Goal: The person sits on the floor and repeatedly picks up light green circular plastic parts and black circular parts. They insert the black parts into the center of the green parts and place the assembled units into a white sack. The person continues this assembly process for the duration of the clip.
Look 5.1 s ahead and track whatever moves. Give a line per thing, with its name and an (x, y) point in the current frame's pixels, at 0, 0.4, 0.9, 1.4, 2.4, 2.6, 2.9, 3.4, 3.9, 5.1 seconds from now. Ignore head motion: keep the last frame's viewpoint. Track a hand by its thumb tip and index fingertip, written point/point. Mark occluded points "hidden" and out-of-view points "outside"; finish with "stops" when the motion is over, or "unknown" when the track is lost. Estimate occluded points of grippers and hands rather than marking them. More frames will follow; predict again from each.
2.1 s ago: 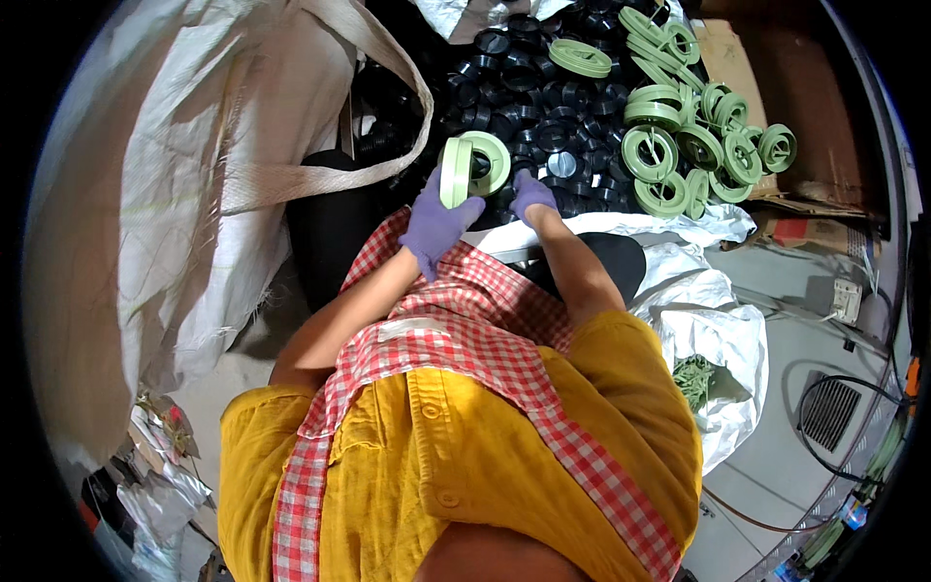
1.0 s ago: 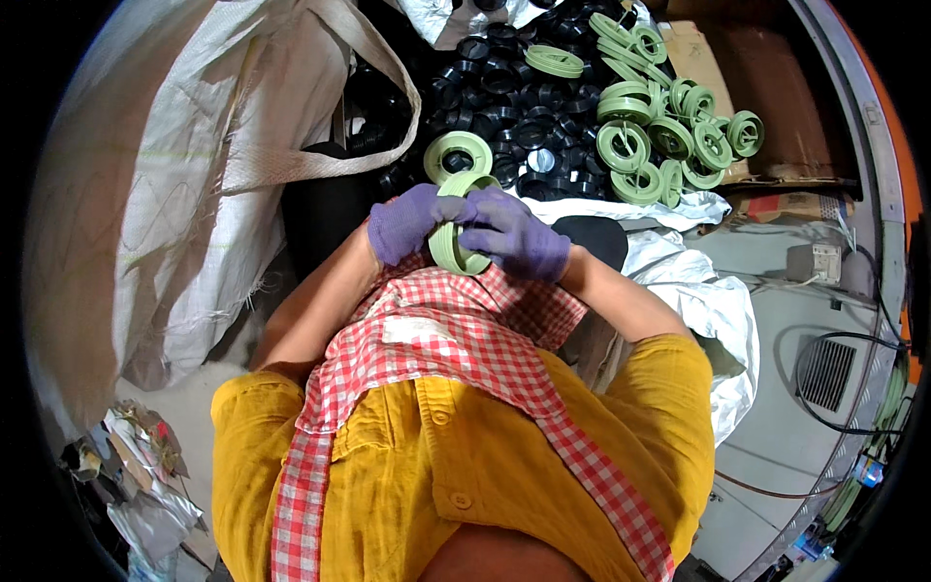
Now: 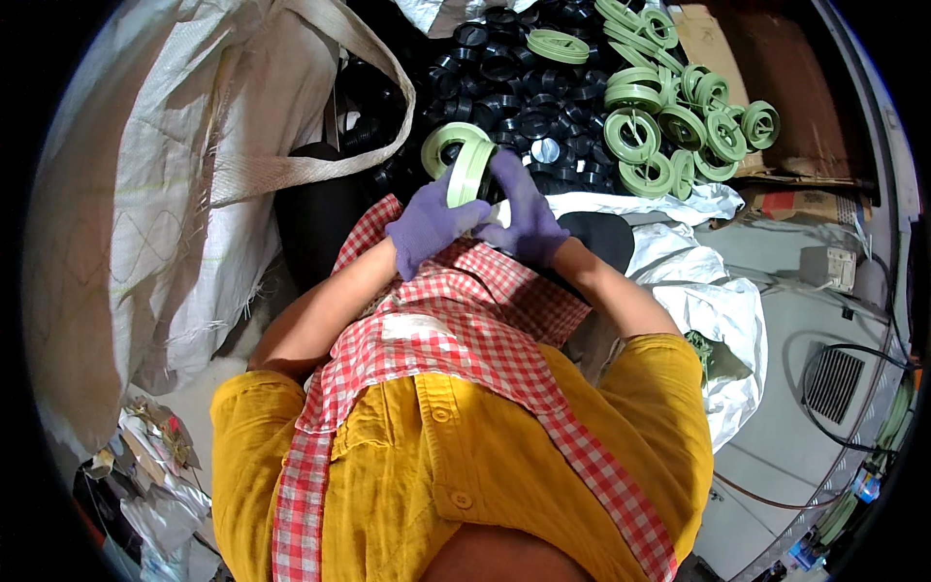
light green plastic ring: (470, 175) (483, 172) (458, 209) (465, 175) (473, 156) (470, 142) (468, 204) (463, 153) (485, 123) hidden
light green ring with black center: (454, 151) (454, 151) (454, 151) (454, 151) (454, 151) (454, 151) (454, 151) (454, 151) (487, 146) hidden
black plastic cap: (490, 182) (485, 195) (479, 214) (487, 178) (505, 164) (490, 147) (477, 209) (478, 153) hidden hidden
left hand: (485, 211)/(479, 179) (490, 208)/(480, 167) (472, 196)/(476, 201) (480, 189)/(479, 179) (478, 169)/(479, 145) (487, 169)/(477, 145) (490, 191)/(496, 189) (475, 168)/(470, 144) (479, 129)/(458, 117) unknown
right hand: (482, 198)/(473, 191) (477, 194)/(483, 154) (477, 228)/(478, 201) (483, 198)/(498, 158) (520, 142)/(515, 134) (491, 143)/(484, 134) (486, 233)/(477, 218) (513, 162)/(506, 169) (487, 120)/(512, 104) (454, 242)/(441, 195)

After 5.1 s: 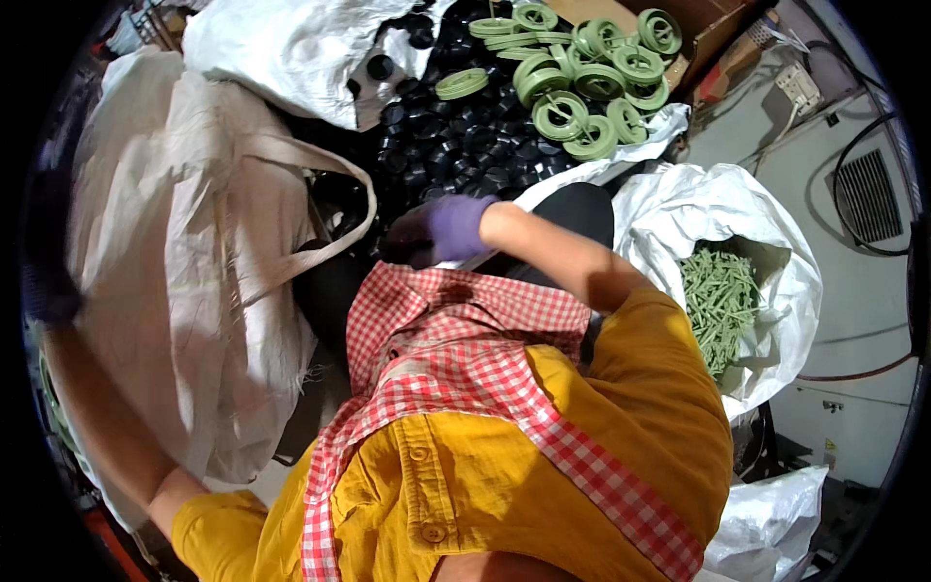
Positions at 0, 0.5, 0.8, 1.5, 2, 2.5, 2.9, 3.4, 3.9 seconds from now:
light green plastic ring: (589, 138) (590, 149) (595, 127) (454, 152) (425, 165) (425, 165) (425, 165) (425, 165) hidden
light green plastic ring: (545, 84) (545, 84) (545, 84) (545, 84) (526, 94) (471, 140) (478, 147) (418, 166) (414, 154)
light green plastic ring: (560, 115) (560, 115) (560, 115) (560, 115) (560, 115) (560, 115) (560, 115) (531, 138) (477, 130)
left hand: (152, 142)/(128, 100) (469, 274)/(462, 261) (500, 208)/(485, 175) (413, 154)/(440, 149) (478, 156)/(458, 139) (467, 141)/(468, 134) (456, 146)/(471, 144) (430, 185)/(414, 180) (437, 157)/(436, 156)
right hand: (419, 266)/(400, 238) (595, 144)/(619, 143) (602, 127)/(609, 121) (515, 133)/(505, 111) (536, 94)/(539, 80) (475, 151)/(471, 118) (482, 154)/(473, 128) (535, 148)/(524, 147) (489, 146)/(478, 127)

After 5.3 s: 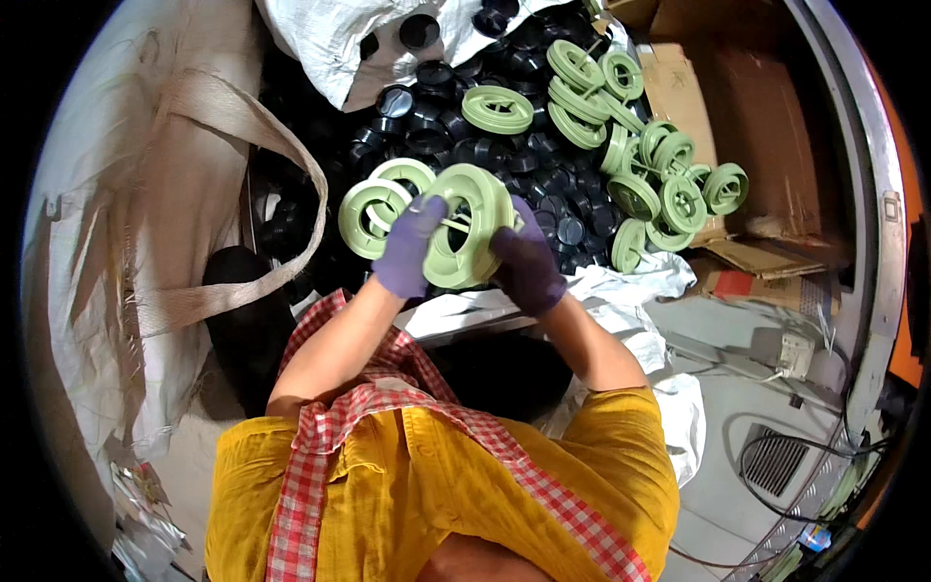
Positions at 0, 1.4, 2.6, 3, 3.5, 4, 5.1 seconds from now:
light green plastic ring: (498, 111) (434, 206) (350, 198) (350, 198) (350, 198) hidden hidden
light green plastic ring: (576, 127) (576, 127) (525, 250) (497, 322) (517, 342) (333, 141) (342, 155)
light green plastic ring: (577, 102) (577, 102) (577, 102) (577, 102) (577, 102) (577, 102) (536, 197)
bunch of green plastic sprues: hidden (522, 203) (594, 274) (590, 337) (583, 401) (627, 460) hidden
left hand: (437, 198)/(458, 190) (387, 162)/(413, 151) (499, 269)/(517, 247) (479, 272)/(489, 259) (503, 312)/(532, 293) (323, 154)/(309, 143) (459, 222)/(457, 201)
right hand: (491, 232)/(481, 198) (514, 193)/(519, 163) (488, 298)/(578, 261) (493, 377)/(548, 308) (576, 413)/(601, 388) (621, 460)/(637, 453) (548, 183)/(545, 178)

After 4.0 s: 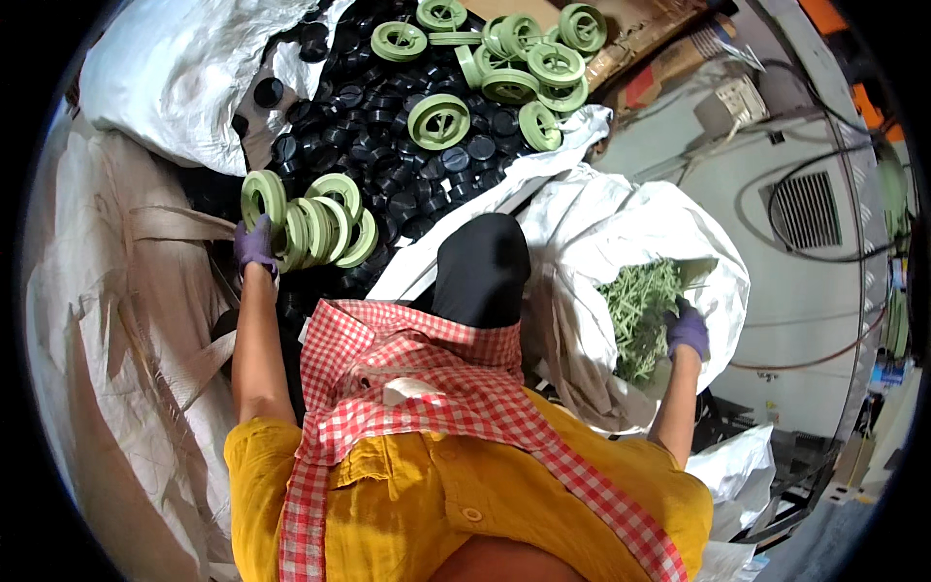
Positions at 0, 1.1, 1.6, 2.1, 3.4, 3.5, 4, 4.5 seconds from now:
light green plastic ring: (438, 122) (418, 136) (328, 177) (327, 190) stops
light green plastic ring: (399, 41) (399, 41) (399, 41) (379, 102) (356, 164) (365, 170) stops
light green plastic ring: (540, 127) (540, 127) (540, 127) (540, 127) (541, 131) (533, 134) (425, 136) (385, 145)
bunch of green plastic sprues: hidden hidden (408, 93) (397, 88) hidden hidden (459, 104) (439, 136)
left hand: (262, 218)/(250, 219) (360, 184)/(358, 175) (316, 171)/(307, 160) (340, 151)/(313, 142) (350, 178)/(328, 155) (381, 176)/(365, 157) (414, 150)/(425, 147) (356, 132)/(370, 129)
right hand: (667, 311)/(680, 297) (418, 118)/(424, 120) (417, 91)/(419, 87) (392, 126)/(384, 108) (521, 138)/(541, 128) (508, 149)/(528, 136) (419, 169)/(447, 112) (433, 128)/(435, 106)

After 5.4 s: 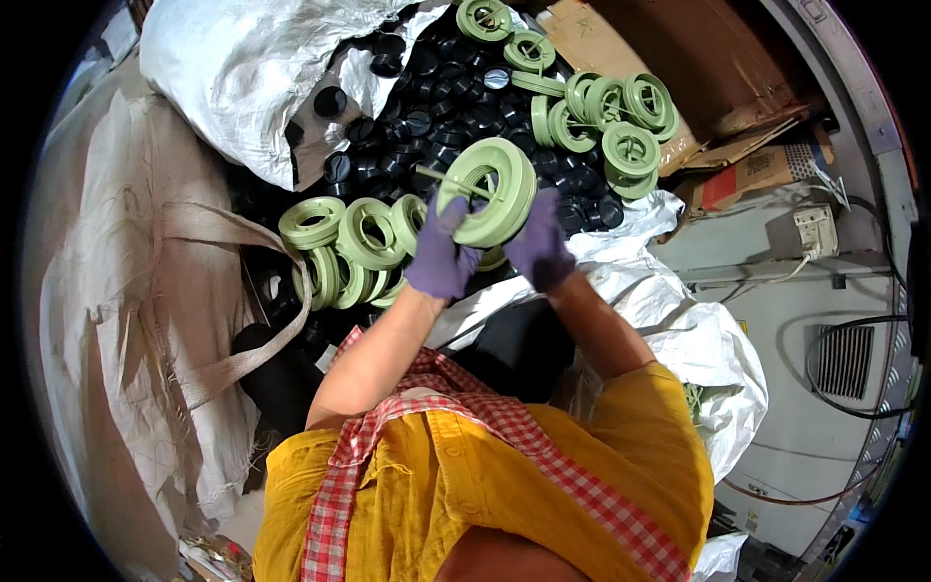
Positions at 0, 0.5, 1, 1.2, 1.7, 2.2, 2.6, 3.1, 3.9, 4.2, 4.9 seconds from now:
light green plastic ring: (487, 192) (460, 199) (484, 197) (469, 190) (454, 204) stops
light green plastic ring: (630, 150) (630, 150) (630, 150) (630, 150) (626, 153) (444, 167) (456, 209) (424, 202) (511, 237) stops
light green plastic ring: (649, 102) (649, 102) (649, 102) (649, 102) (649, 102) (649, 102) (649, 102) (649, 102) (635, 124) (557, 140) (483, 293)
bunch of green plastic sprues: hidden hidden hidden (528, 206) (546, 185) (567, 163) (591, 156) (615, 149) (599, 148) (593, 148) hidden
left hand: (461, 199)/(463, 178) (440, 190)/(441, 175) (478, 183)/(476, 161) (449, 171)/(449, 153) (447, 256)/(440, 236) (441, 204)/(435, 165) (430, 201)/(439, 176) (408, 204)/(396, 182) (447, 274)/(444, 259) (467, 207)/(463, 187) (470, 276)/(461, 238)
right hand: (535, 184)/(513, 172) (471, 214)/(469, 168) (500, 200)/(496, 160) (537, 190)/(538, 171) (618, 149)/(623, 147) (522, 165)/(537, 145) (475, 207)/(463, 177) (593, 143)/(593, 132) (635, 125)/(650, 114) (572, 154)/(585, 133) (498, 313)/(503, 269)

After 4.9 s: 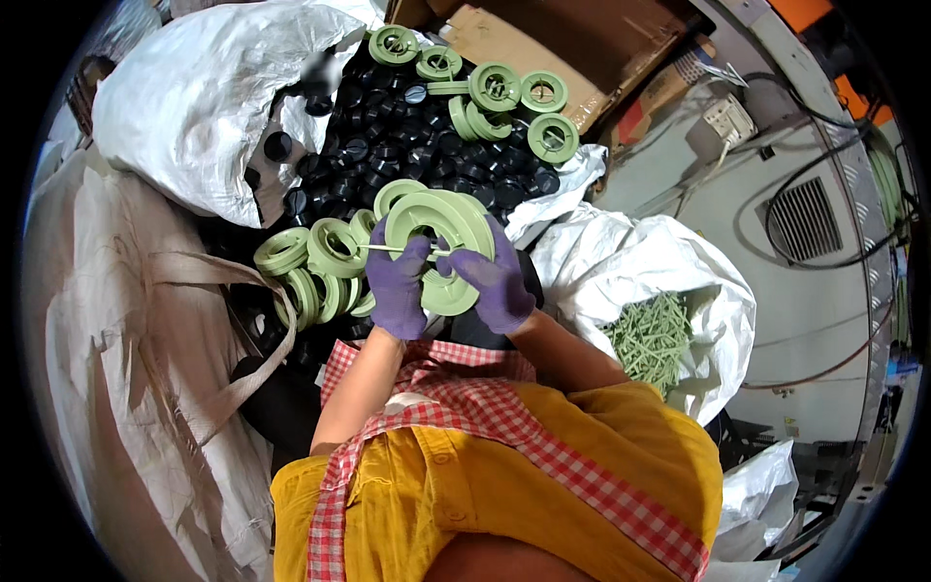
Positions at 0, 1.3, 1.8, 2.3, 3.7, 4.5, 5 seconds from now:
light green plastic ring: (439, 250) (547, 352) (543, 314) (536, 303) (412, 296) (412, 296) hidden
light green plastic ring: (543, 92) (543, 92) (543, 92) (543, 92) (543, 92) (544, 92) (458, 184)
left hand: (424, 239)/(410, 212) (521, 342)/(541, 302) (512, 291)/(527, 270) (503, 286)/(518, 270) (374, 278)/(364, 247) (397, 311)/(381, 281) (427, 228)/(396, 203)
right hand: (453, 255)/(448, 221) (559, 348)/(555, 323) (664, 343)/(683, 311) (657, 335)/(666, 309) (693, 342)/(705, 332) (546, 124)/(534, 102) (471, 184)/(468, 158)

